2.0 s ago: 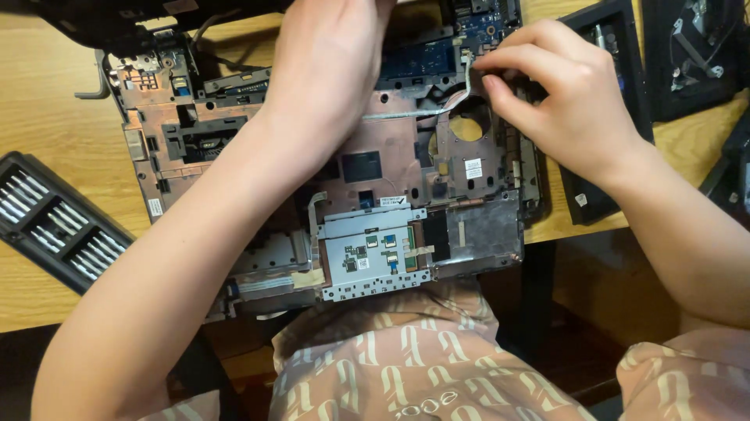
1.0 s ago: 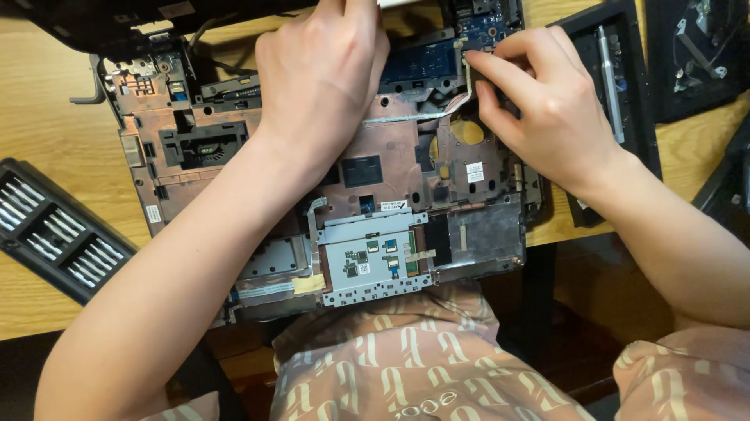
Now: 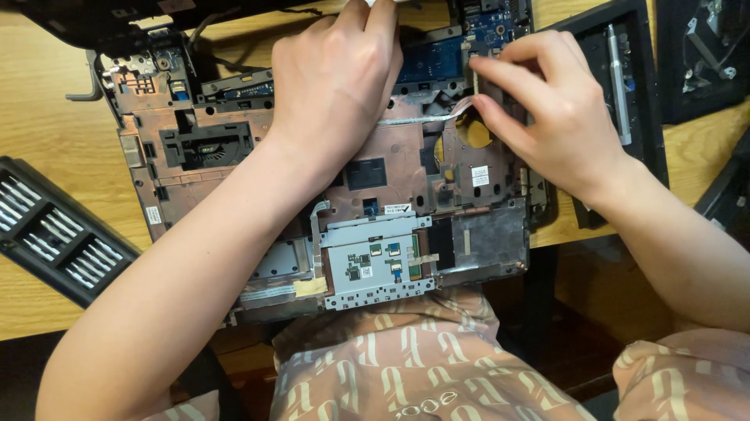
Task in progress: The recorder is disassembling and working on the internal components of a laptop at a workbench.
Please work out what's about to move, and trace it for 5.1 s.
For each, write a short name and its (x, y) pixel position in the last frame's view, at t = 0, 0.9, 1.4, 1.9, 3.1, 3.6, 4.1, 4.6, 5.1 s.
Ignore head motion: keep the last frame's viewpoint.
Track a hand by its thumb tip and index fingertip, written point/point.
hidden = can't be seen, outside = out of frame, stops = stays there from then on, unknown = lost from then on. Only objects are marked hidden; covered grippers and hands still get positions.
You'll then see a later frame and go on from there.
white ribbon cable: (450, 117) (461, 110) (465, 110) (465, 108) (460, 114) (458, 117) (454, 119) stops
left hand: (382, 36)/(380, 6) (445, 99)/(431, 96) (464, 82)/(447, 68) (462, 82)/(462, 49) (461, 96)/(459, 67) (459, 97)/(455, 71) (450, 93)/(453, 60) (453, 99)/(450, 66) (453, 102)/(446, 73)
right hand: (480, 99)/(483, 59) (485, 60)/(485, 52) (486, 67)/(488, 58) (500, 81)/(499, 58) (494, 81)/(493, 73) (488, 88)/(490, 78) (484, 99)/(480, 82) stops

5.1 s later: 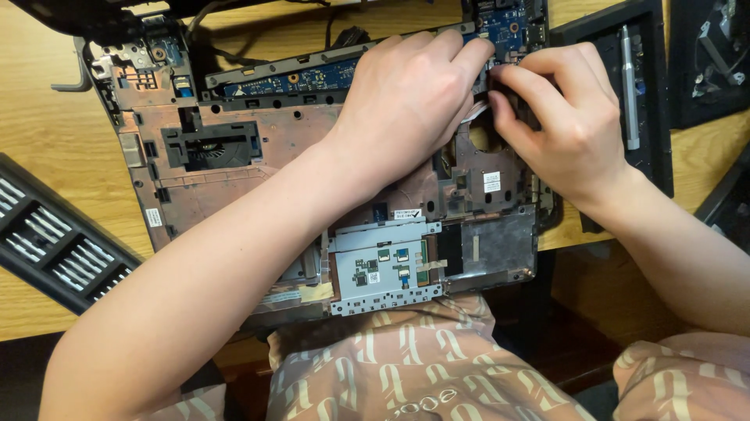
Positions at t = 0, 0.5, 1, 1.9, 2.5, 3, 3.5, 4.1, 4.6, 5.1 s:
white ribbon cable: (472, 113) (472, 114) (473, 115) (473, 114) (473, 113) (474, 114) (476, 115) (477, 113) (481, 108) (492, 118)
left hand: (475, 92)/(471, 60) (474, 93)/(468, 65) (475, 95)/(469, 66) (474, 96)/(472, 68) (477, 96)/(472, 65) (478, 96)/(474, 64) (472, 85)/(479, 47) (469, 87)/(476, 53) (471, 85)/(487, 50) (465, 94)/(490, 65)
right hand: (506, 93)/(507, 75) (506, 95)/(503, 75) (507, 94)/(504, 76) (511, 94)/(506, 76) (511, 94)/(505, 76) (514, 95)/(506, 75) (527, 84)/(517, 62) (523, 85)/(511, 70) (570, 72)/(549, 62) (574, 266)/(558, 252)

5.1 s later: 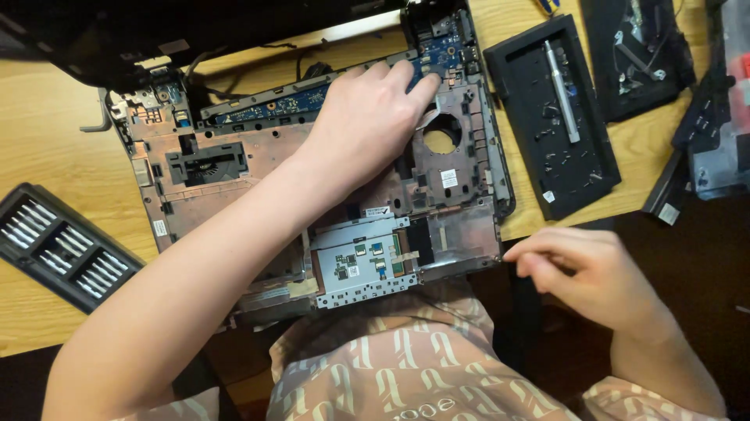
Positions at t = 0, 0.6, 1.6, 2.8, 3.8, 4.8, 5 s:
black laptop palmrest panel with copper underside: (319, 201) (338, 153) (368, 165) (472, 187) (461, 243) (430, 236) (406, 234)
white ribbon cable: (428, 118) (467, 94) (467, 94) hidden hidden hidden hidden
left hand: (408, 104)/(423, 78) (466, 248)/(477, 198) outside (314, 374)/(330, 324) (149, 364)/(207, 282) (140, 306)/(194, 257) (132, 306)/(180, 256)
right hand: (538, 247)/(523, 236) (495, 212)/(474, 225) (494, 279)/(461, 249) (628, 242)/(606, 221) (608, 214)/(598, 189) (600, 223)/(577, 196) (592, 220)/(567, 199)

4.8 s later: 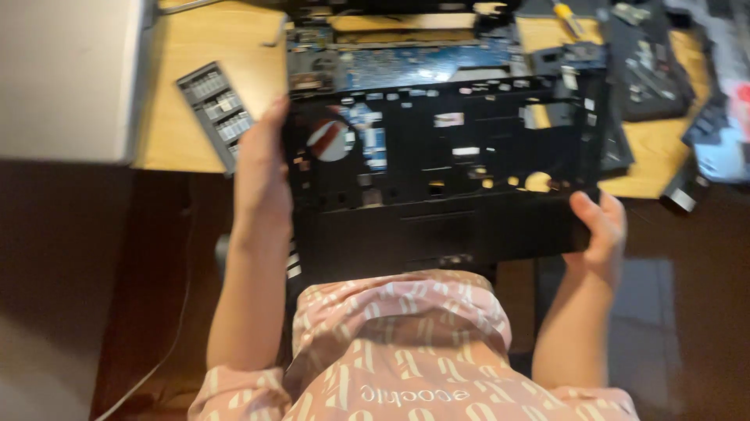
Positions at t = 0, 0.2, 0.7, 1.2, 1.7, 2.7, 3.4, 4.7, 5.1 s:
black laptop palmrest panel with copper underside: (443, 173) (426, 176) (425, 174) (488, 74) (432, 92) (410, 121) (412, 118) (425, 114) (133, 145)
left hand: (277, 100)/(307, 96) (275, 96)/(300, 93) (267, 95)/(296, 85) (318, 109)/(310, 63) (306, 136)/(288, 92) (319, 168)/(288, 134) (319, 164)/(284, 132) (287, 162)/(266, 139) (10, 257)/(7, 240)
right hand: (581, 197)/(565, 182) (575, 195)/(557, 185) (579, 198)/(564, 193) (614, 125)/(641, 71) (545, 106)/(579, 60) (512, 139)/(506, 121) (510, 134)/(506, 120) (555, 158)/(561, 129) (537, 176)/(531, 153)

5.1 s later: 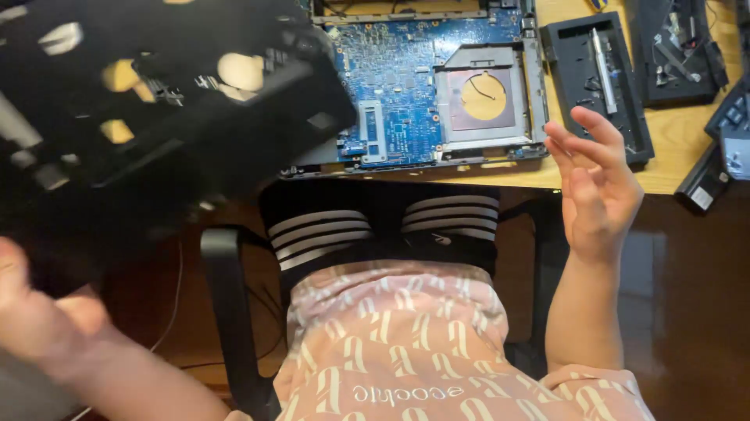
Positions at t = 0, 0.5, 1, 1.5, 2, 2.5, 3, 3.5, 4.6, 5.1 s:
black laptop palmrest panel with copper underside: (129, 105) (65, 89) (82, 63) (112, 33) stops
left hand: (4, 233)/outside (15, 231)/outside (14, 219)/(17, 206) (308, 56)/(301, 37) outside outside (349, 6)/(347, 11) (353, 4)/(344, 0) outside outside
right hand: (577, 170)/(573, 142) (529, 179)/(518, 162) (539, 178)/(526, 163) (502, 131)/(491, 115) (442, 105)/(429, 96) (406, 38)/outside (360, 80)/(353, 49) (380, 8)/outside outside outside

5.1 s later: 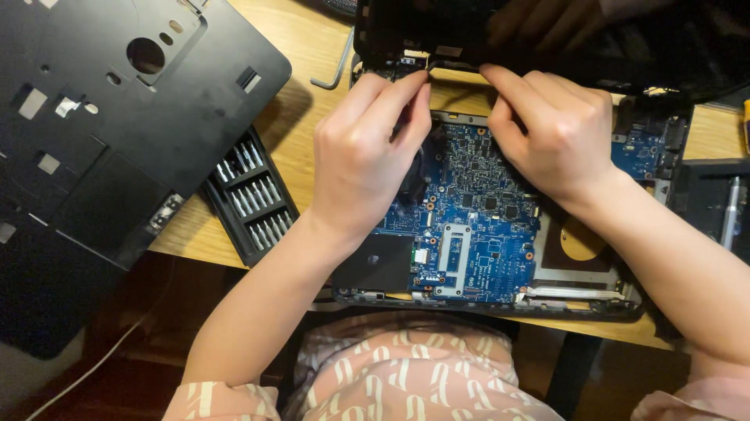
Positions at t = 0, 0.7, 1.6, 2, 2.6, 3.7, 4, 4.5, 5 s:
yellow and blue screwdriver: (746, 117) (746, 117) (746, 117) (746, 117) (746, 117) outside outside outside (563, 98)
black display cable: (427, 123) (425, 121) (426, 144) (423, 154) (432, 147) (444, 143) (446, 151) (447, 149) (456, 133)
left hand: (423, 91)/(419, 67) (427, 122)/(423, 97) (419, 102)/(421, 73) (430, 70)/(413, 54) (436, 60)/(416, 64) (444, 72)/(450, 55) (456, 80)/(457, 57) (449, 87)/(459, 57) (458, 102)/(455, 36)
right hand: (507, 95)/(494, 76) (481, 108)/(470, 73) (474, 111)/(465, 73) (472, 99)/(468, 73) (475, 114)/(465, 70) outside outside outside (541, 84)/(541, 64)

